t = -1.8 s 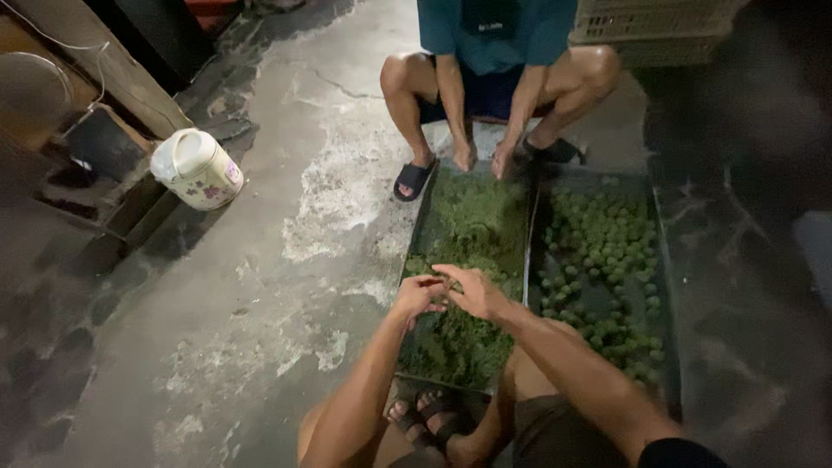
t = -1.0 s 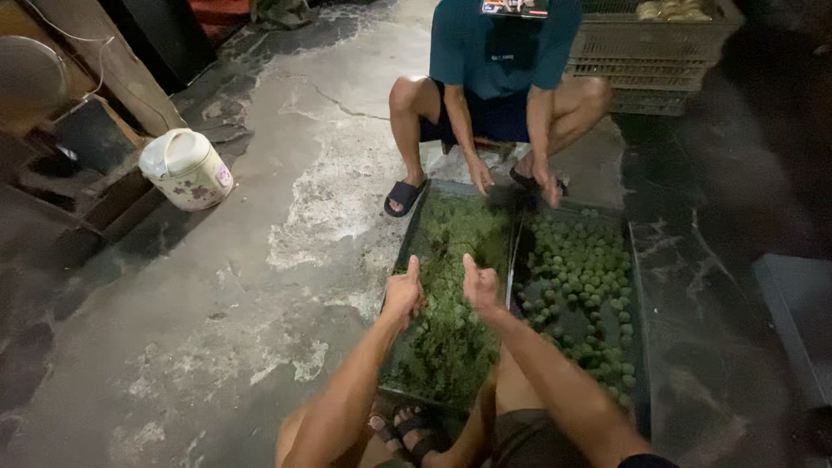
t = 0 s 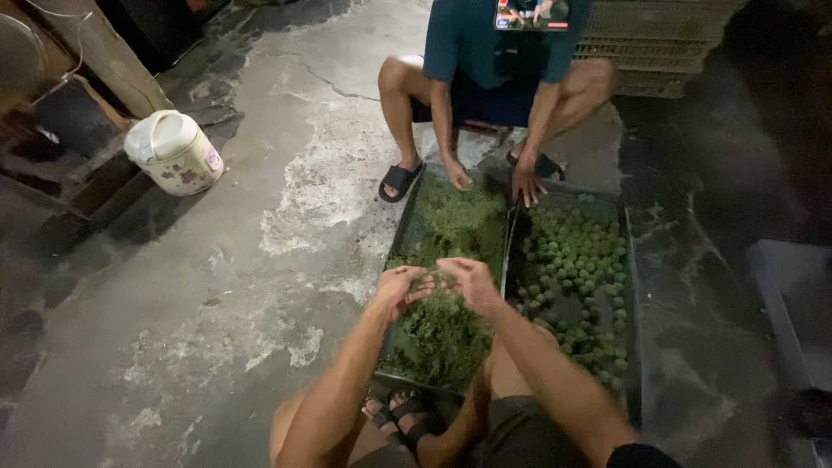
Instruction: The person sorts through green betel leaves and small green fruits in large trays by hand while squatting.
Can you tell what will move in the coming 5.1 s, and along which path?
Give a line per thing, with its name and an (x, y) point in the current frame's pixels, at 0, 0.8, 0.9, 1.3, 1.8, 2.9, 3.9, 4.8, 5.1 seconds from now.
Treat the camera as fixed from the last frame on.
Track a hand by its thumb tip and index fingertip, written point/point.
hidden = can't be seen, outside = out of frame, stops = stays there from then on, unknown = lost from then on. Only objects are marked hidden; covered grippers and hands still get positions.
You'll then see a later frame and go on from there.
small green ball of paste: (416, 285) (423, 288) (420, 286) hidden hidden hidden hidden (369, 285) (360, 284)
small green ball of paste: (445, 278) (460, 282) (459, 277) (466, 279) (456, 272) (436, 258) (448, 281) (497, 284) (491, 287)
left hand: (420, 269)/(424, 270) (422, 268)/(431, 276) (419, 264)/(429, 273) (406, 248)/(410, 282) (408, 250)/(411, 278) (378, 261)/(380, 267) (403, 257)/(413, 280) (371, 265)/(375, 281) (360, 262)/(367, 285)
right hand: (444, 265)/(440, 261) (459, 259)/(457, 268) (458, 258)/(456, 265) (461, 254)/(463, 277) (468, 253)/(472, 282) (441, 243)/(436, 256) (450, 262)/(448, 270) (499, 265)/(495, 277) (494, 266)/(490, 277)

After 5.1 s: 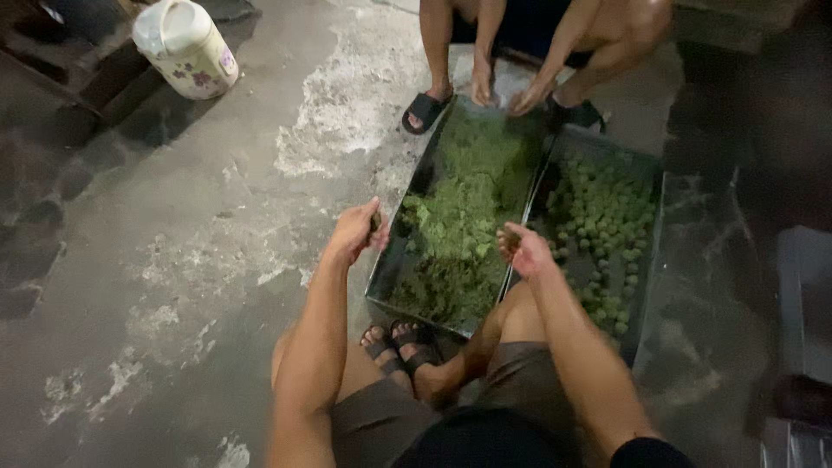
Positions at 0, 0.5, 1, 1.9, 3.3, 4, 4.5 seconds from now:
small green ball of paste: (511, 241) (499, 242) (485, 231) hidden (486, 211) (457, 219) (471, 215)
left hand: (376, 200)/(382, 225) (407, 209)/(409, 226) (441, 211)/(437, 243) (421, 231)/(400, 252) (375, 212)/(360, 232) (407, 215)/(401, 237) (418, 217)/(416, 236)
right hand: (517, 219)/(511, 230) (505, 220)/(498, 230) (476, 219)/(475, 236) (467, 247)/(468, 220) (489, 187)/(465, 188) (449, 228)/(461, 213) (450, 212)/(462, 209)

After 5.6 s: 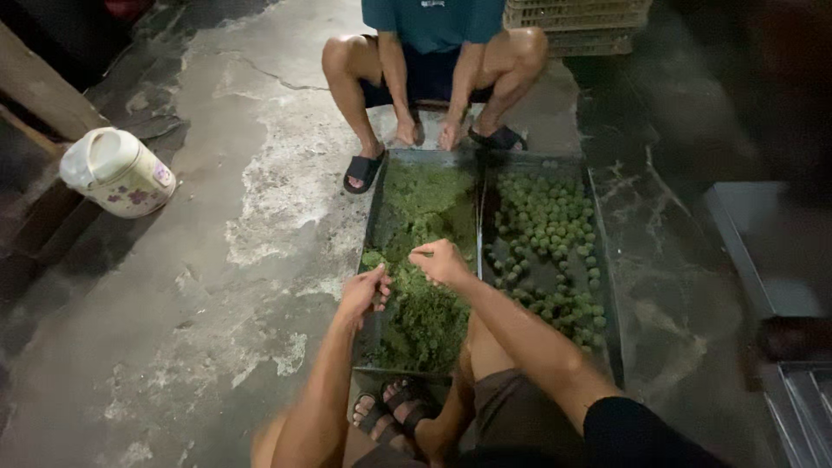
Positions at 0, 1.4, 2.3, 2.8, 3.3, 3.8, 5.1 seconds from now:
small green ball of paste: hidden (407, 274) (406, 269) (429, 264) (422, 263) hidden hidden
left hand: (381, 266)/(387, 283) (394, 267)/(396, 265) (391, 267)/(396, 268) (379, 254)/(383, 267) (379, 262)/(391, 264) (359, 244)/(366, 278) (355, 247)/(370, 265)
right hand: (413, 261)/(415, 255) (399, 281)/(387, 261) (400, 274)/(392, 258) (421, 241)/(421, 259) (418, 249)/(414, 249) (429, 236)/(438, 258) (445, 228)/(451, 256)

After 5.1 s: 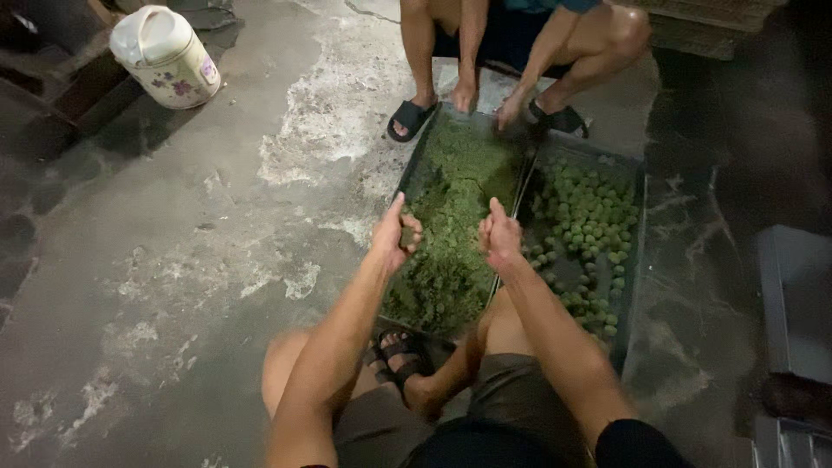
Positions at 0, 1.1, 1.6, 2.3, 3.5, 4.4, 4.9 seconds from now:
small green ball of paste: (407, 235) (408, 226) (414, 231) (411, 229) (409, 235) (423, 233) (427, 231)
small green ball of paste: hidden (490, 220) (476, 223) (496, 222) (491, 232) (448, 231) (454, 233)
left hand: (400, 194)/(410, 217) (403, 200)/(413, 217) (408, 201)/(425, 220) (410, 208)/(415, 218) (417, 206)/(415, 230) (434, 226)/(434, 221) (436, 224)/(439, 220)
right hand: (495, 199)/(493, 228) (495, 200)/(483, 211) (479, 208)/(472, 213) (503, 199)/(494, 212) (489, 205)/(489, 226) (434, 242)/(430, 215) (442, 233)/(437, 215)

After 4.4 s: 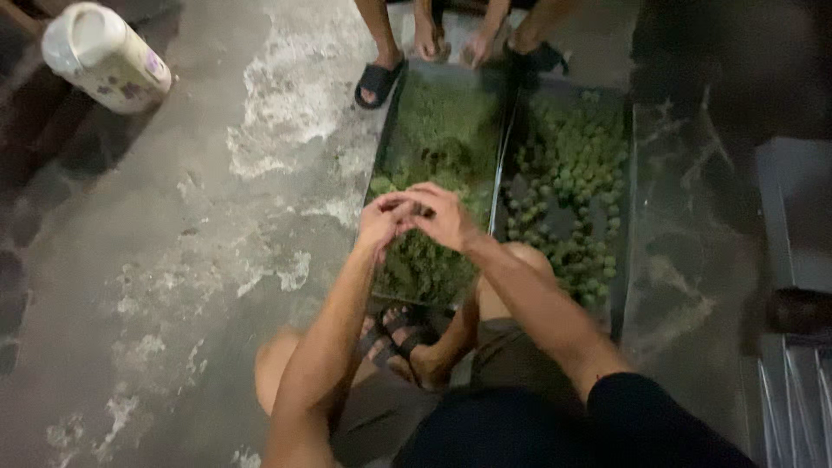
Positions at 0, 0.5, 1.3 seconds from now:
right hand: (405, 222)/(397, 195) (413, 212)/(405, 193) (422, 200)/(418, 184)

